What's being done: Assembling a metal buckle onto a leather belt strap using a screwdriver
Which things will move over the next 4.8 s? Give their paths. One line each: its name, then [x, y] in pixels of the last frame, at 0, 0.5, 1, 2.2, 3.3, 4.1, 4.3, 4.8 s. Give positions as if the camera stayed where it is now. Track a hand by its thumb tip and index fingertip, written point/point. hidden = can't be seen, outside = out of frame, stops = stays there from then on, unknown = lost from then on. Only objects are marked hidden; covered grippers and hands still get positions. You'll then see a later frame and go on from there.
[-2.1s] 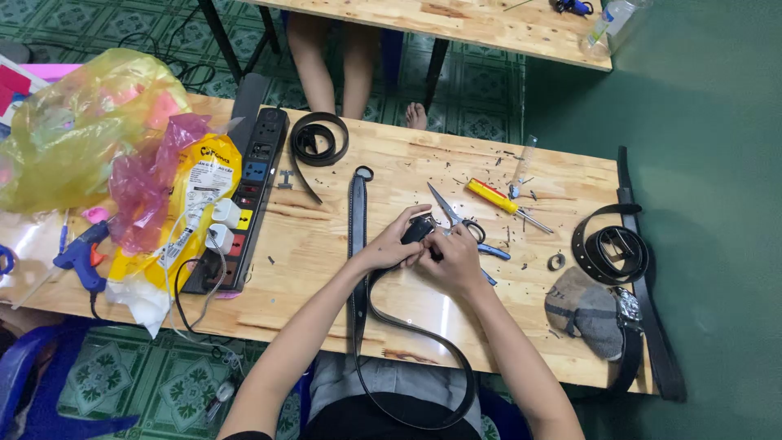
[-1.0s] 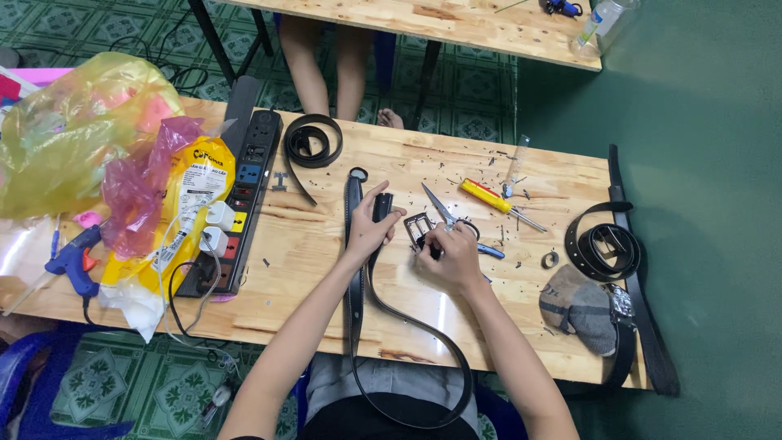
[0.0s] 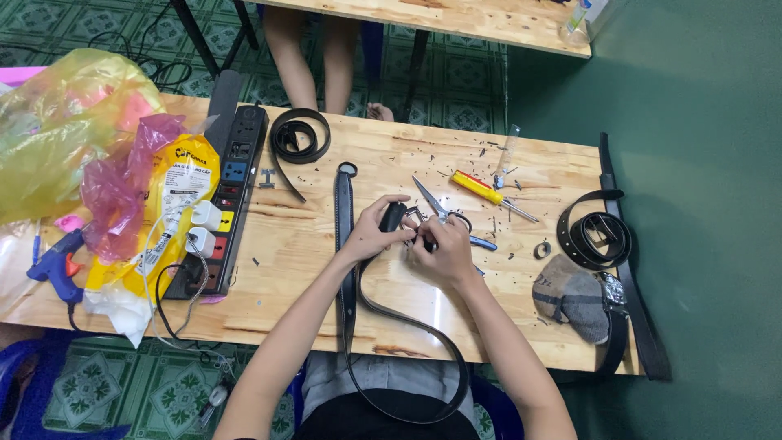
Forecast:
left hand: [415, 238]/[410, 197] [410, 235]/[408, 198] [403, 220]/[400, 193] [409, 229]/[408, 199] stops
right hand: [418, 236]/[420, 235] [414, 234]/[414, 235] [413, 229]/[413, 230] [415, 226]/[414, 227] [415, 228]/[418, 230] [421, 224]/[418, 224] stops

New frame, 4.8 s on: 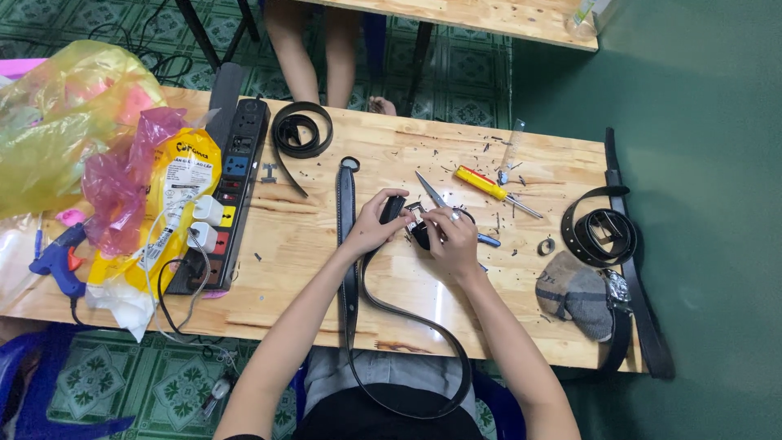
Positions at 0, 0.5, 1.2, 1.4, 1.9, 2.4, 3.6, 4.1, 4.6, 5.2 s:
left hand: [410, 223]/[410, 193] [411, 223]/[410, 194] [412, 224]/[410, 194] [412, 224]/[410, 193] [410, 224]/[409, 195] [411, 223]/[409, 195] [410, 217]/[406, 198] [409, 217]/[406, 199] [409, 215]/[406, 198] [389, 201]/[388, 186]
right hand: [428, 216]/[421, 218] [422, 220]/[421, 220] [420, 224]/[420, 227] [420, 223]/[421, 224] [421, 221]/[425, 211] [420, 221]/[425, 211] [398, 358]/[392, 350] [408, 347]/[406, 339] outside/[772, 53] [459, 230]/[470, 225]

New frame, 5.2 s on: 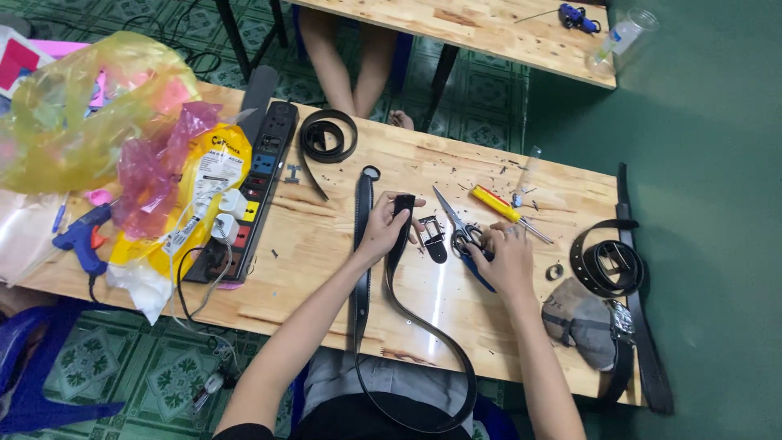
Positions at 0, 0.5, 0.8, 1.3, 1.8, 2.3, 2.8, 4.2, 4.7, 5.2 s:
long black leather belt strap: [422, 324] [421, 320] [422, 318] [422, 319] [425, 319] [425, 320] [424, 320] [438, 307] [437, 322] [443, 319]
black-handled scissors: [458, 225] [455, 228] [459, 230] [477, 238] [458, 237] [455, 239] [448, 243] [454, 240] [440, 240] [441, 242]
right hand: [473, 246]/[484, 243] [448, 252]/[468, 240] [455, 255]/[474, 241] [476, 247]/[486, 243] [463, 251]/[472, 249] [460, 258]/[471, 257] [453, 262]/[467, 257] [451, 259]/[466, 258] [446, 268]/[458, 265] [446, 274]/[459, 271]

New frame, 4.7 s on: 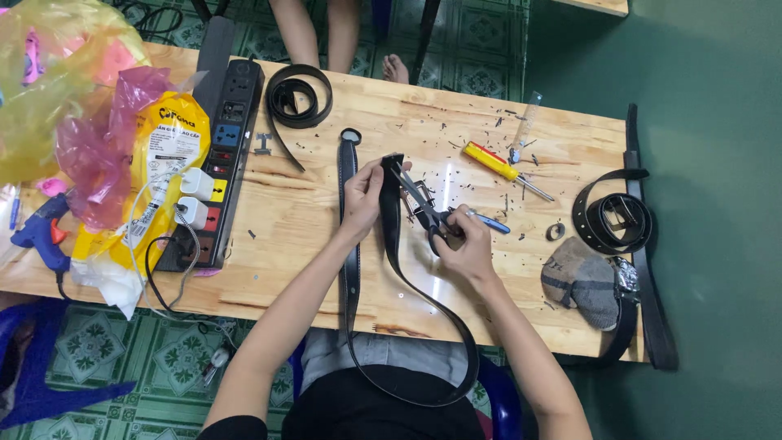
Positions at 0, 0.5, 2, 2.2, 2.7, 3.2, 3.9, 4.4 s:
long black leather belt strap: [426, 297] [433, 293] [441, 279] [441, 282] [440, 294] [423, 291] stops
left hand: [386, 164]/[402, 157] [394, 176]/[401, 160] [381, 165]/[389, 150] [379, 164]/[389, 152] [383, 169]/[386, 144] [381, 169]/[383, 153] [400, 174]/[407, 165] [400, 178]/[404, 166]

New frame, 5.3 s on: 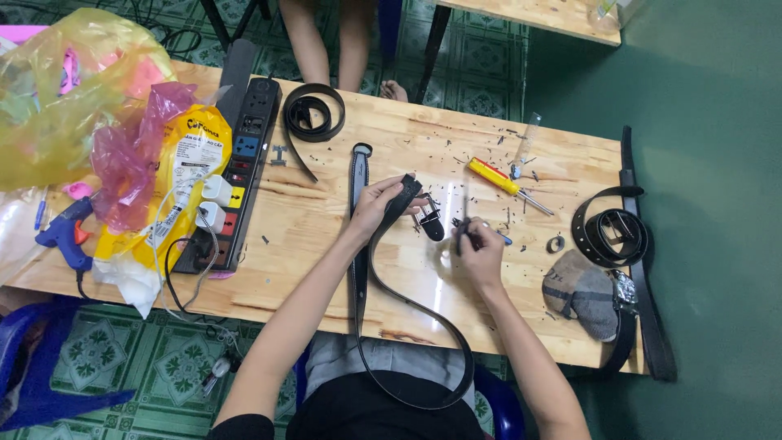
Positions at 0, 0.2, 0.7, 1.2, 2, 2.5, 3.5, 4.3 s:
black-handled scissors: [466, 225] [477, 212] [446, 220] [442, 220] [445, 220] [445, 220] [465, 220] [451, 214]
right hand: [455, 233]/[461, 238] [469, 231]/[477, 236] [448, 241]/[467, 236] [448, 239]/[466, 237] [449, 238]/[467, 237] [452, 238]/[467, 238] [453, 232]/[458, 242] [449, 235]/[468, 233]

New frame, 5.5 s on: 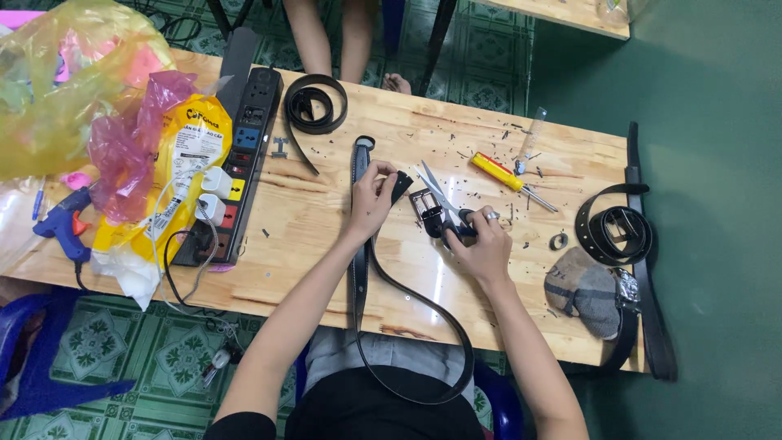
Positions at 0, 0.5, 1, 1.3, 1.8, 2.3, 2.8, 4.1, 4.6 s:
left hand: [390, 175]/[393, 174] [393, 183]/[391, 163] [398, 180]/[400, 176] [397, 180]/[400, 177] [401, 187]/[405, 186] [393, 178]/[396, 177] [402, 189]/[399, 171] [420, 203]/[422, 194] [423, 203]/[423, 194]

